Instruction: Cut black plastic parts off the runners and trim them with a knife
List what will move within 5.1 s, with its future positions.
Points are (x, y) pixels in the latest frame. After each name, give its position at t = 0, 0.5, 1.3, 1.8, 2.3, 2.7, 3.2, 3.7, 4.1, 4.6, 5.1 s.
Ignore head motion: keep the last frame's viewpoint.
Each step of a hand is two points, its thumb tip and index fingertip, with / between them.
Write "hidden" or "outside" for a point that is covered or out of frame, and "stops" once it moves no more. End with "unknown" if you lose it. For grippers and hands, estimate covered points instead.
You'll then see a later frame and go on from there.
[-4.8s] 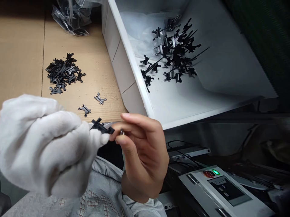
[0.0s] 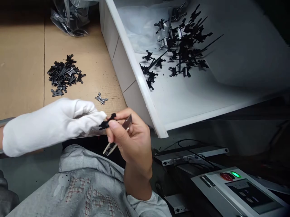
black plastic part: (107, 122) (108, 115) (110, 120) (58, 68) hidden hidden hidden hidden hidden hidden hidden
black plastic part: hidden hidden hidden (85, 111) (85, 111) (85, 109) (86, 108) (94, 106) (98, 112) (96, 110) (96, 115)
utility knife: (119, 134) (119, 136) (114, 128) (112, 124) (112, 120) (108, 121) (110, 127) (117, 127) (118, 116) (108, 123) (104, 124)
left hand: (101, 118)/(88, 129) (105, 108)/(86, 121) (109, 115)/(91, 121) (61, 59)/(51, 72) (85, 105)/(84, 107) (84, 107)/(80, 107) (85, 108)/(80, 110) (87, 108)/(82, 112) (104, 111)/(99, 120) (104, 110)/(100, 115) (106, 114)/(100, 121)
right hand: (102, 120)/(113, 123) (130, 125)/(125, 101) (109, 128)/(112, 108) (108, 127)/(112, 108) (109, 122)/(111, 106) (103, 122)/(104, 107) (97, 124)/(99, 106) (113, 123)/(115, 109) (113, 120)/(117, 114) (105, 127)/(102, 103) (103, 127)/(98, 108)

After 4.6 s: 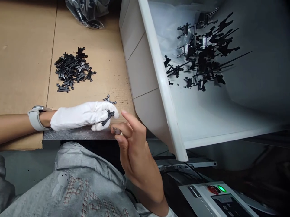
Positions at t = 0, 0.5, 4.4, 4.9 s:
black plastic part: (108, 118) (107, 123) (104, 119) (103, 123)
left hand: (114, 115)/(107, 120) (116, 120)/(107, 127) (110, 113)/(102, 120) (109, 113)/(106, 123)
right hand: (113, 135)/(115, 109) (109, 133)/(109, 113) (118, 123)/(121, 114) (107, 120)/(116, 118)

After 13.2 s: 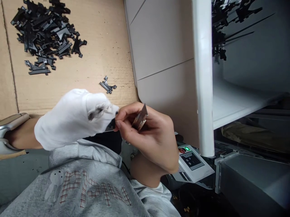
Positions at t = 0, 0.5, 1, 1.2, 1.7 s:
utility knife: (139, 121) (135, 120) (134, 121) stops
right hand: (108, 122)/(119, 127) (112, 124)/(118, 127) (103, 122)/(116, 120) stops

